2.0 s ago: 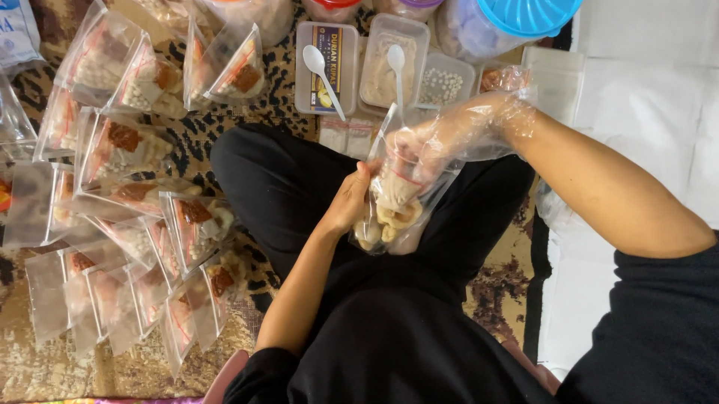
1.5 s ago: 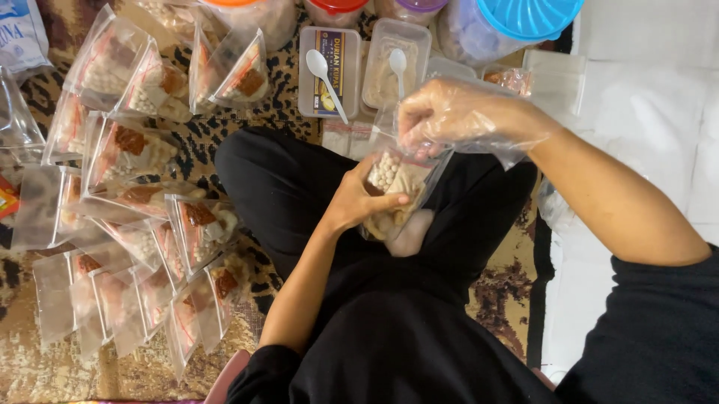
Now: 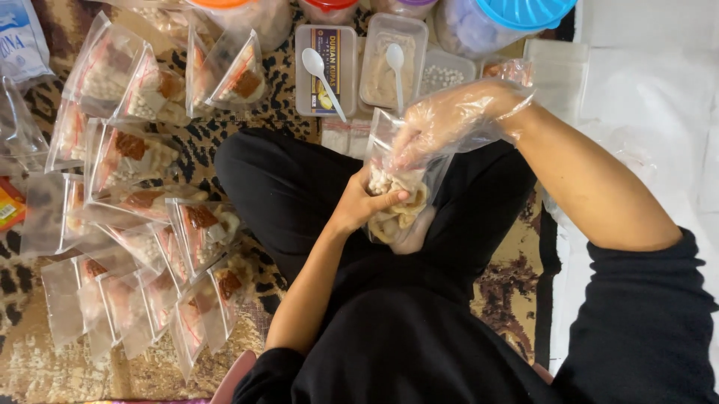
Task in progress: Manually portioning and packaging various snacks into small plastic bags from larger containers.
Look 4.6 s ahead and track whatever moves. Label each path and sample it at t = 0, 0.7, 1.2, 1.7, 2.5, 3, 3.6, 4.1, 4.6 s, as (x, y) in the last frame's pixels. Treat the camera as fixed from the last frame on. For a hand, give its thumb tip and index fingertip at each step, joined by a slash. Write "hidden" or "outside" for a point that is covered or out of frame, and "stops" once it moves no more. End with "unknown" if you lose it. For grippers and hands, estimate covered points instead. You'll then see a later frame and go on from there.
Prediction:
clear zip pouch of snacks: (402, 189) (368, 168) (382, 160) (399, 151) (392, 160) (378, 171) (359, 177) (362, 180) (385, 180)
small red chili seasoning sachet: hidden (494, 120) (494, 120) (492, 120) (564, 105) (510, 104) (474, 117) (479, 117) (488, 73)
left hand: (417, 198)/(405, 172) (373, 174)/(363, 158) (389, 160)/(381, 146) (407, 154)/(398, 142) (401, 162)/(390, 153) (389, 177)/(372, 167) (367, 183)/(352, 173) (374, 183)/(356, 172) (388, 196)/(380, 178)
right hand: (402, 171)/(391, 175) (588, 34)/(565, 33) (545, 100)/(533, 96) (514, 116)/(516, 113) (576, 110)/(575, 95) (533, 104)/(526, 104) (489, 108)/(491, 111) (492, 114)/(488, 118) (478, 85)/(467, 68)

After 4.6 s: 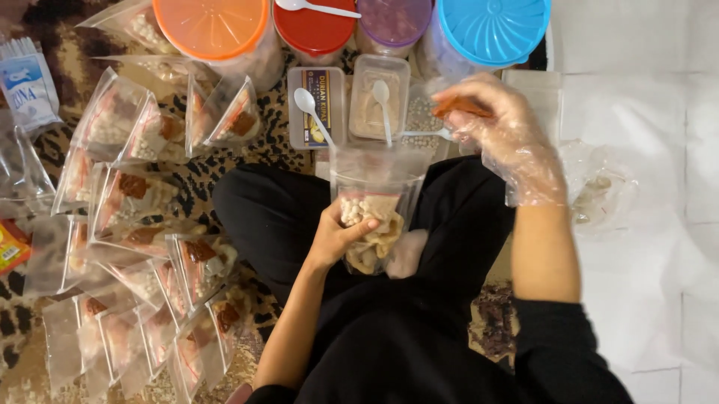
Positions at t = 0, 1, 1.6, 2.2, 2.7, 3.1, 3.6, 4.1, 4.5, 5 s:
small red chili seasoning sachet: (461, 108) (398, 191) (391, 176) (389, 208) (391, 227) (395, 230) (390, 235) (383, 228) (393, 207) (403, 215)
left hand: (377, 223)/(369, 205) (385, 227)/(377, 203) (380, 213)/(371, 200) (381, 217)/(374, 199) (385, 227)/(378, 203) (355, 196)/(366, 213) (357, 194)/(371, 201) (349, 189)/(363, 197) (345, 178)/(374, 180) (396, 213)/(391, 184)
right hand: (451, 120)/(440, 105) (408, 181)/(394, 180) (382, 160)/(375, 162) (388, 201)/(386, 203) (402, 222)/(384, 223) (403, 231)/(387, 229) (416, 231)/(380, 238) (406, 230)/(378, 228) (398, 175)/(403, 167) (392, 171)/(376, 143)

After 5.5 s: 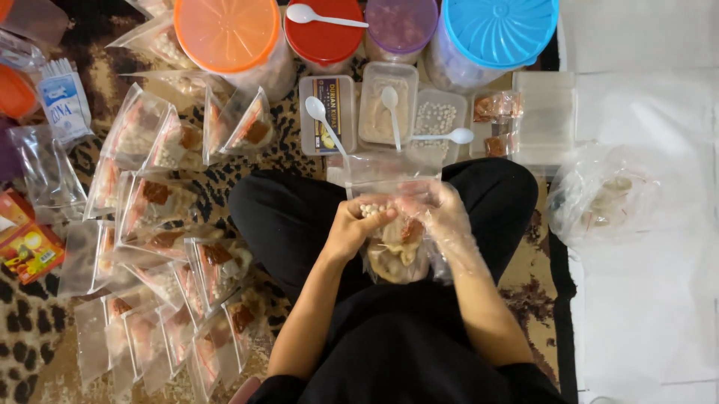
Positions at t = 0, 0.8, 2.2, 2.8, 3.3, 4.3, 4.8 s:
clear zip pouch of snacks: (397, 228) (396, 220) (395, 219) (395, 223) (395, 224) (387, 240) (390, 237)
left hand: (401, 215)/(396, 200) (368, 187)/(379, 172) (369, 193)/(369, 191) (383, 197)/(377, 188) (381, 196)/(380, 195) (382, 256)/(374, 269) (355, 234)/(365, 246)
right hand: (396, 202)/(405, 186) (412, 181)/(414, 183) (419, 194)/(418, 187) (416, 197)/(414, 193) (414, 196)/(413, 191) (382, 252)/(396, 245) (424, 229)/(430, 239)

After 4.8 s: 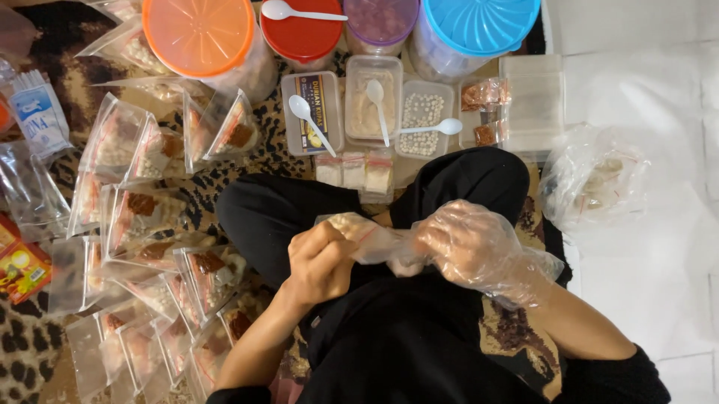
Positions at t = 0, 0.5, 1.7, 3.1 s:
clear zip pouch of snacks: (380, 240) (371, 239) (373, 241) (380, 185)
left hand: (345, 239)/(355, 250) (358, 221)/(351, 233) (364, 224)/(358, 239) (400, 243)/(374, 198)
right hand: (414, 232)/(421, 240) (389, 233)/(400, 231) (378, 238)/(386, 231) (363, 199)/(384, 179)

